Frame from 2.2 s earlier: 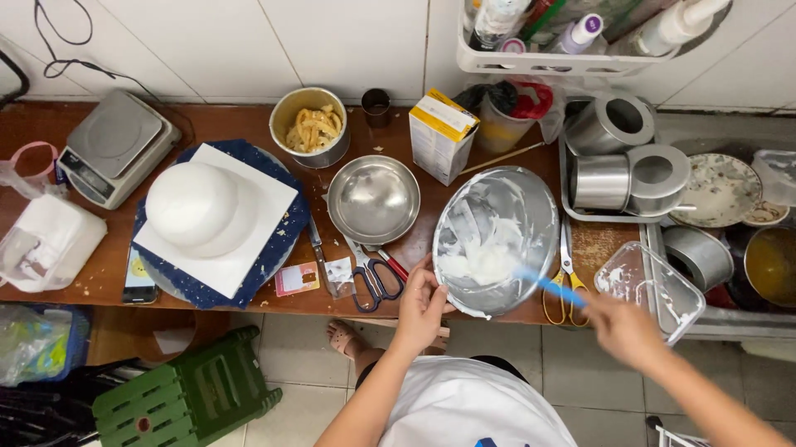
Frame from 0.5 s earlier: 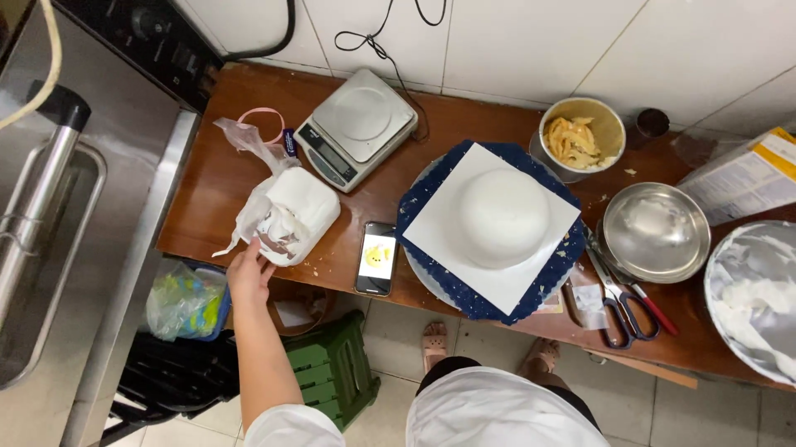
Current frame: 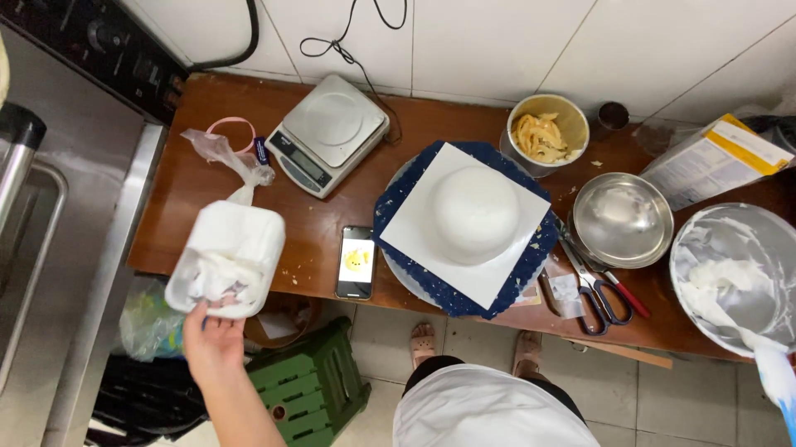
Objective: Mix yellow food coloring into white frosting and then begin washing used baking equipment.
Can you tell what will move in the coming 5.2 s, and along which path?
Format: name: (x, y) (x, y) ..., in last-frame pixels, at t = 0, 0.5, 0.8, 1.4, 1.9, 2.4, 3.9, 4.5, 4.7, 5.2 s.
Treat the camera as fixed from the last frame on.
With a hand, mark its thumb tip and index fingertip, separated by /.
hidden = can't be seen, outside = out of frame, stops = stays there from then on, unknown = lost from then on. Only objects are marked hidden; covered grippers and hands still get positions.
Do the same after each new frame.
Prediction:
blue spatula: hidden outside outside outside outside outside (646, 385) outside outside (565, 391)
plastic tub of white frosting: (226, 260) (660, 322) outside outside outside outside (739, 382) (693, 334) (681, 338) (506, 331)
left hand: (206, 304)/(201, 297) (480, 363)/(445, 296) (710, 385)/(668, 303) (794, 406)/(740, 330) (725, 351)/(658, 287) (657, 352)/(605, 295) (661, 406)/(606, 338) (602, 376)/(552, 305) (593, 372)/(547, 302) (433, 354)/(437, 319)

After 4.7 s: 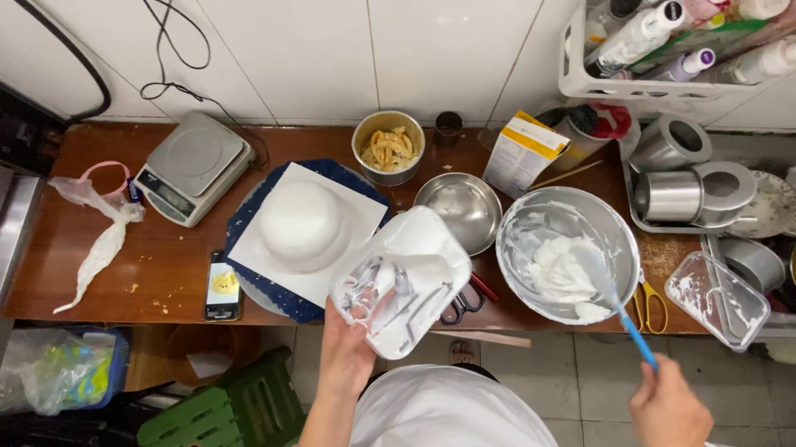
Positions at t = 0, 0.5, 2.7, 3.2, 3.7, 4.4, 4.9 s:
blue spatula: (619, 310) (358, 352) (137, 204) stops
plastic tub of white frosting: (400, 282) (310, 302) (135, 265) stops
yellow food coloring bottle: hidden hidden outside (575, 290) (560, 276) (585, 245) (575, 246)
left hand: (364, 327)/(349, 275) (252, 339)/(270, 309) (410, 324)/(375, 314) (574, 319)/(566, 286) (559, 290)/(555, 264) (562, 247)/(576, 226) (561, 260)/(568, 232)
right hand: (651, 365)/(655, 356) (387, 386)/(361, 341) outside (601, 290)/(601, 260) (641, 274)/(604, 275) (679, 290)/(653, 283) (669, 286)/(646, 279)

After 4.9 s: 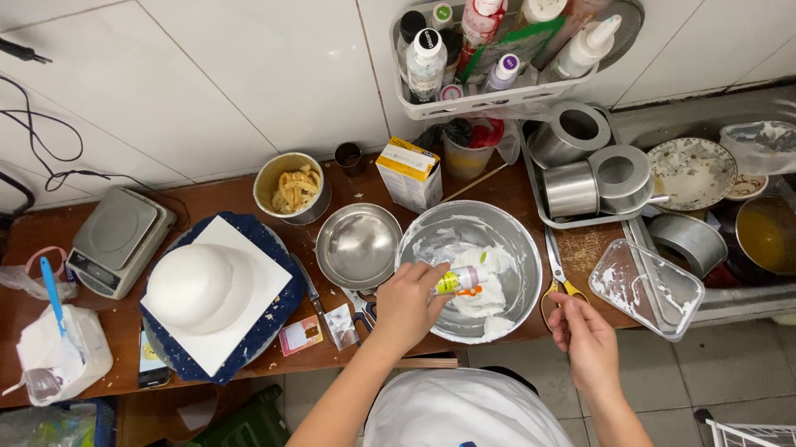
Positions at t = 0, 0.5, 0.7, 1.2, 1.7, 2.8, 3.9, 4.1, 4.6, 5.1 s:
yellow food coloring bottle: (455, 281) (470, 312) (458, 308) (584, 27) hidden (515, 29) stops
brown food coloring bottle: (576, 20) (576, 20) (576, 20) (576, 20) hidden hidden (594, 3) outside (439, 343) (446, 361)
left hand: (443, 297)/(445, 268) (474, 341)/(477, 322) (464, 335)/(470, 318) (426, 333)/(414, 295) (382, 361)/(379, 339) (383, 364)/(381, 343) (393, 359)/(390, 340) (397, 358)/(393, 337) (441, 374)/(441, 323) (432, 382)/(445, 338)
right hand: (569, 304)/(550, 298) (483, 316)/(490, 270) (465, 313)/(462, 277) (577, 32)/outside outside outside (579, 18)/outside (597, 7)/outside (460, 356)/(454, 295) (486, 310)/(476, 343)

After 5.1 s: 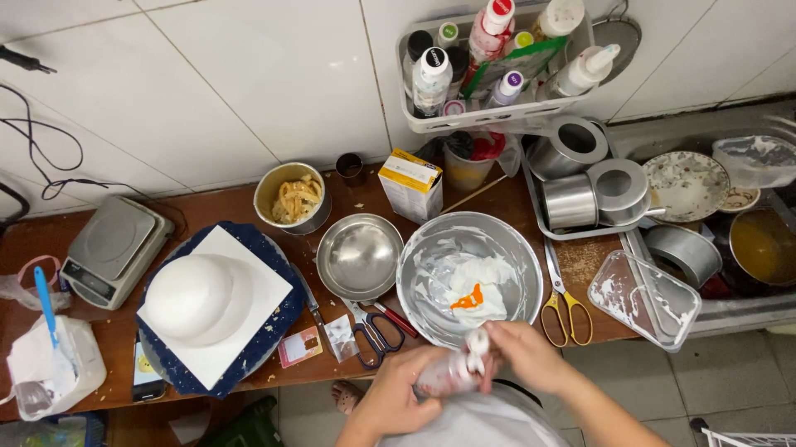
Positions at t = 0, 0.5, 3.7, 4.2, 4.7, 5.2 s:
blue spatula: (47, 309) (47, 309) (35, 295) outside (78, 442) (540, 323)
brown food coloring bottle: (449, 374) (443, 301) hidden hidden hidden hidden
left hand: (436, 396)/(448, 351) (424, 326)/(420, 284) (88, 285)/(64, 275) outside outside (392, 336)/(390, 325)
right hand: (490, 322)/(480, 355) (598, 298)/(565, 294) (438, 276)/(441, 261) (278, 399)/(274, 378) outside (576, 378)/(575, 354)

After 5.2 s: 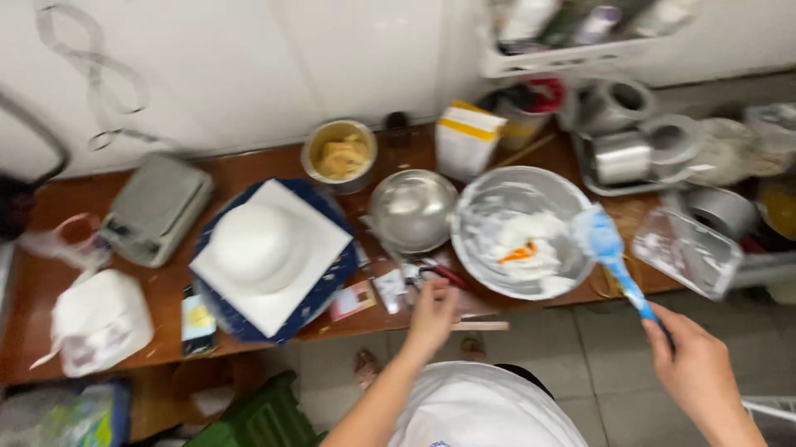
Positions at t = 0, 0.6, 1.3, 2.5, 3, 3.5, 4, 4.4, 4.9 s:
large metal mixing bowl: (524, 233) (552, 250) (541, 257) (554, 265) (550, 263) (550, 262) (550, 266) (546, 263) (545, 261)
blue spatula: (622, 276) (584, 322) (571, 306) (561, 323) (557, 270) (553, 315) (561, 272) (562, 307) (572, 317)
left hand: (454, 294)/(448, 285) (494, 290)/(486, 288) (478, 293)/(471, 295) (494, 298)/(485, 298) (487, 294)/(480, 299) stops
right hand: (652, 331)/(651, 309) (633, 352)/(625, 359) (648, 339)/(619, 318) (606, 345)/(590, 320) (598, 294)/(577, 279) (593, 333)/(573, 324) (604, 296)/(588, 285) (606, 326)/(586, 318) (606, 340)/(597, 341)

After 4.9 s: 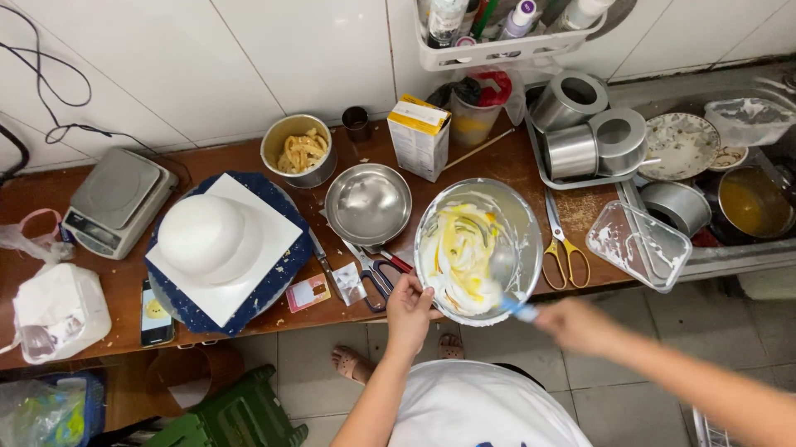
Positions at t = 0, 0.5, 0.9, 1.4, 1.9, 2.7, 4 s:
large metal mixing bowl: (478, 252) (478, 254) (481, 257) (487, 262) stops
blue spatula: (516, 307) (491, 310) (488, 293) (507, 288) (495, 273) (499, 251) (495, 236)
right hand: (546, 328)/(540, 330) (530, 336)/(512, 306) (514, 311)/(500, 292) (528, 308)/(528, 304) (521, 283)/(519, 289) (532, 270)/(529, 269) (533, 237)/(511, 230)

